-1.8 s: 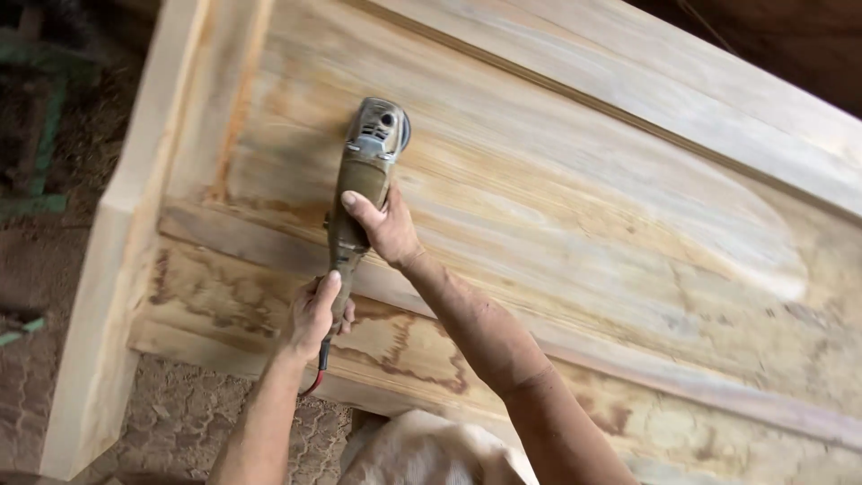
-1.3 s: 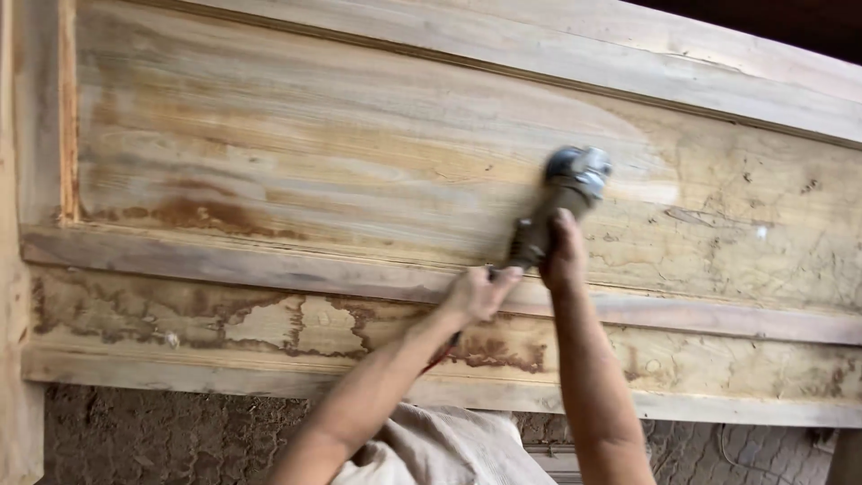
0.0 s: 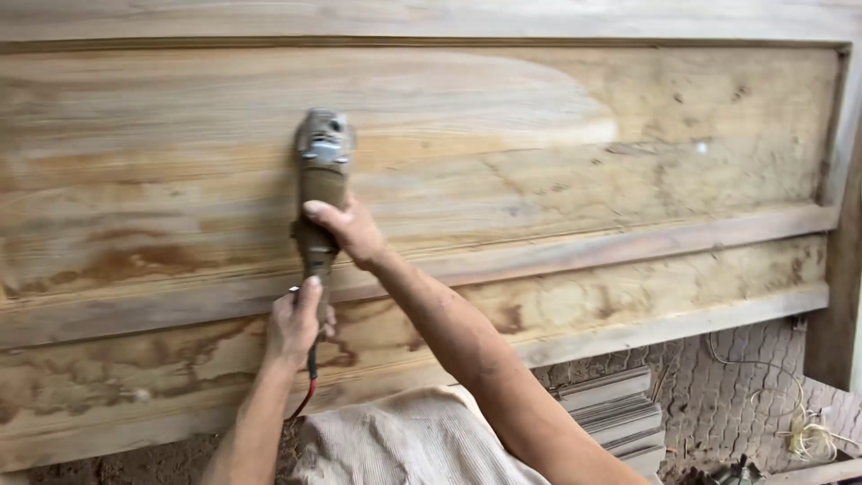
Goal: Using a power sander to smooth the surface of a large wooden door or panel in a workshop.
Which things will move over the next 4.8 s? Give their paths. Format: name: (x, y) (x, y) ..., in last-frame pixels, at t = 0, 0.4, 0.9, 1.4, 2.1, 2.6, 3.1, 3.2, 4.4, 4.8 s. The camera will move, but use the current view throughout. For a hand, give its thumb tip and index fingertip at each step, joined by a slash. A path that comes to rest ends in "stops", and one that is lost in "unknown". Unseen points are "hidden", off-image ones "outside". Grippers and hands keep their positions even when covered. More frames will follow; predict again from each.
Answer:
corded power sander: (322, 195) (575, 183) (366, 186) outside outside (320, 239) (584, 204) (544, 198) (154, 258) outside
left hand: (313, 276)/(329, 312) (534, 236)/(525, 265) (356, 266)/(354, 299) (25, 307)/(84, 333) (35, 359)/(99, 384) (314, 320)/(330, 356) (553, 265)/(531, 285) (515, 259)/(494, 280) (150, 347)/(159, 378) (7, 306)/(52, 331)
right hand: (296, 209)/(304, 191) (566, 183)/(556, 172) (359, 195)/(354, 191) outside outside/(4, 282) (296, 257)/(302, 241) (587, 201)/(571, 194) (552, 197)/(531, 191) (118, 282)/(126, 265) outside

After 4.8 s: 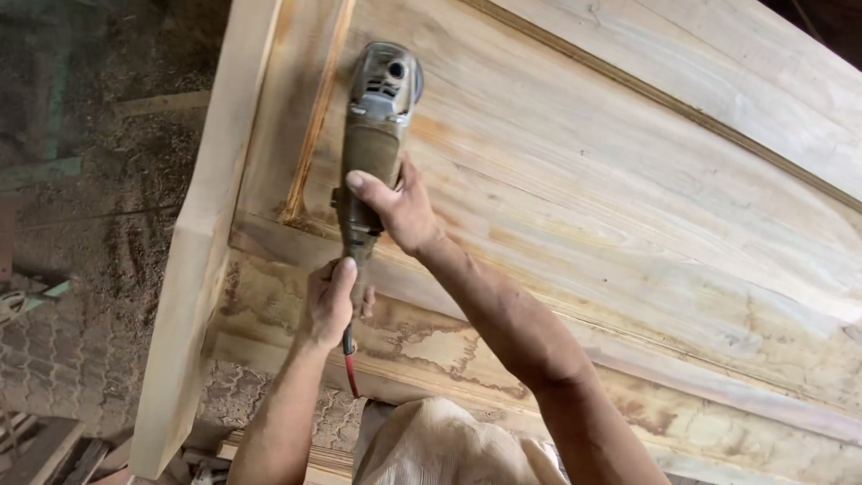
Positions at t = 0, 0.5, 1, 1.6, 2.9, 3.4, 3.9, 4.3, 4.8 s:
corded power sander: (370, 162) (378, 181) (461, 251) (458, 262) (831, 408) (552, 303) (409, 276) (426, 278) (400, 296)
left hand: (351, 257)/(364, 290) (348, 269)/(356, 302) (409, 318)/(399, 346) (404, 336)/(396, 369) (781, 445)/(721, 441) (506, 368)/(482, 387) (377, 350)/(374, 388) (384, 350)/(372, 379) (363, 366)/(355, 391)
right hand: (335, 181)/(350, 161) (357, 200)/(358, 184) (435, 256)/(433, 241) (431, 278)/(437, 250) (814, 406)/(794, 383) (539, 314)/(538, 290) (386, 289)/(394, 269) (403, 293)/(406, 269) (370, 308)/(376, 287)

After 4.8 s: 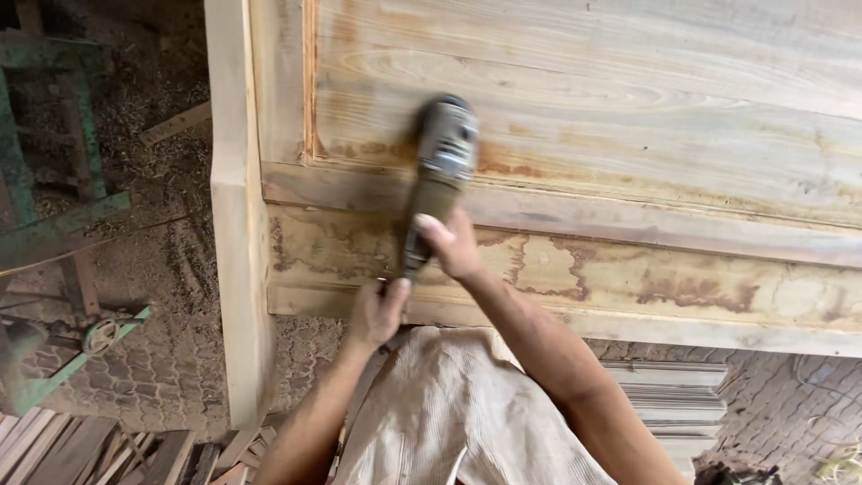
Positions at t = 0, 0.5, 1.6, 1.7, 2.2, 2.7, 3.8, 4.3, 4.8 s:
corded power sander: (432, 201) (383, 184) (353, 137) (351, 160) (335, 214) (446, 218) (395, 240) (555, 146) (749, 190)
left hand: (413, 279)/(412, 309) (386, 267)/(404, 306) (373, 230)/(385, 255) (363, 249)/(379, 272) (347, 289)/(367, 302) (408, 291)/(401, 321) (442, 254)/(396, 206) (614, 181)/(603, 92) (728, 225)/(761, 162)
right hand: (405, 213)/(406, 195) (355, 209)/(358, 189) (315, 162)/(324, 151) (311, 190)/(323, 169) (314, 235)/(339, 206) (420, 232)/(432, 211) (394, 297)/(415, 219) (515, 361)/(525, 309) (691, 328)/(734, 349)

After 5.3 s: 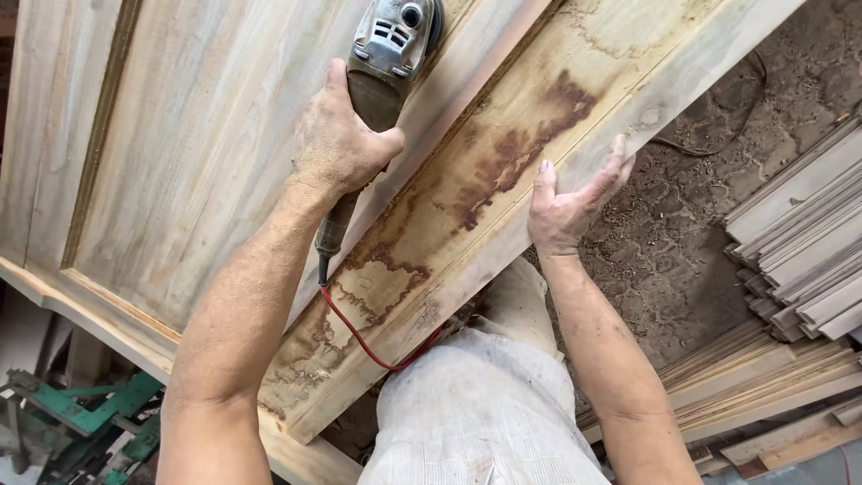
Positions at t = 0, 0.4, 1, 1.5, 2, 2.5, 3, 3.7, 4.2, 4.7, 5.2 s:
corded power sander: (374, 105) (366, 133) (289, 273) (254, 339) (218, 371) (301, 265) (235, 369) (252, 332) (250, 328) (237, 258) (206, 336)
left hand: (383, 130)/(358, 83) (377, 158)/(351, 114) (309, 283)/(272, 263) (275, 346)/(236, 329) (237, 374)/(205, 364) (310, 284)/(278, 256) (252, 378)/(222, 364) (269, 344)/(242, 329) (272, 336)/(246, 324) (220, 278)/(224, 260) (148, 349)/(191, 316)
right hand: (549, 167)/(617, 140) (546, 166)/(618, 139) (561, 152)/(625, 134) (584, 140)/(640, 124) (601, 125)/(655, 110) (596, 129)/(655, 111) (603, 119)/(663, 104) (596, 115)/(654, 95) (558, 138)/(617, 121) (329, 298)/(296, 265) (179, 327)/(196, 294)

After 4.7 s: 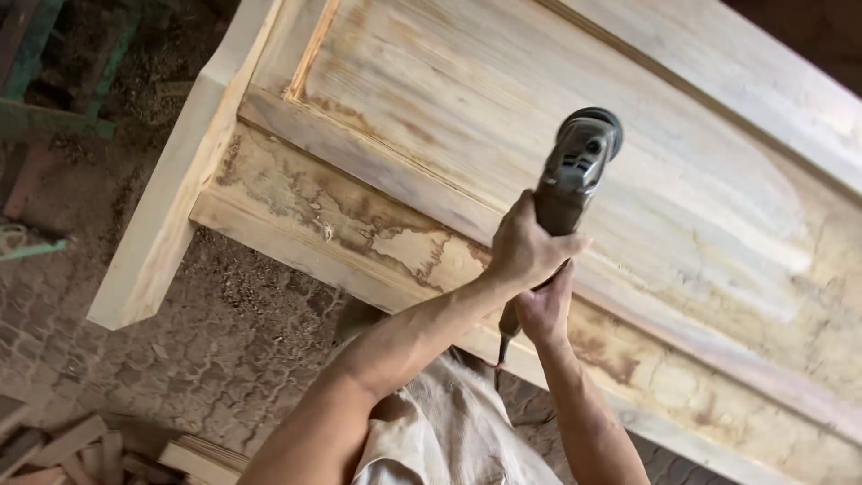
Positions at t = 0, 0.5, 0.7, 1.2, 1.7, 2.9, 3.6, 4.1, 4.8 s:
corded power sander: (556, 216) (416, 147) (386, 118) (349, 98) (341, 106) (435, 159) (371, 121) (488, 207) (456, 191)
left hand: (585, 237)/(558, 208) (428, 110)/(425, 123) (403, 108)/(399, 114) (362, 87)/(364, 99) (349, 92)/(353, 104) (448, 149)/(445, 158) (383, 106)/(385, 124) (505, 194)/(499, 199) (482, 172)/(469, 173)
right hand: (510, 278)/(540, 252) (432, 126)/(439, 119) (361, 100)/(366, 87) (330, 85)/(336, 88) (324, 101)/(334, 99) (417, 165)/(431, 159) (350, 110)/(361, 113) (478, 193)/(482, 195) (442, 178)/(456, 188)

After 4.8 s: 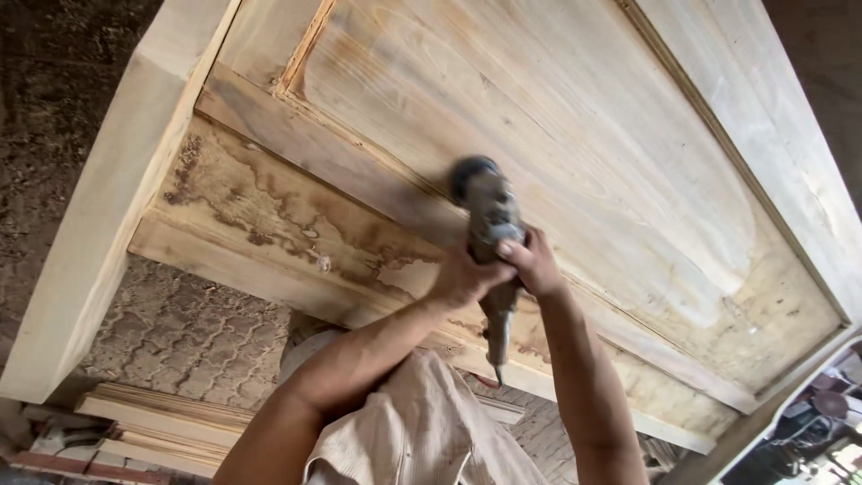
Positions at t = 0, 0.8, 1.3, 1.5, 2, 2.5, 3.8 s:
corded power sander: (496, 259) (506, 263) (581, 322) (543, 302) (516, 275) (566, 331) (687, 259)
left hand: (539, 260)/(515, 245) (516, 268)/(513, 236) (523, 367)/(498, 326) (479, 334)/(460, 334) (446, 321)/(407, 330) (504, 370)/(493, 379) (653, 310)/(629, 316)
right hand: (481, 242)/(484, 236) (520, 248)/(507, 245) (619, 332)/(611, 314) (585, 316)/(573, 298) (570, 300)/(545, 270) (613, 356)/(599, 326) (704, 265)/(675, 248)

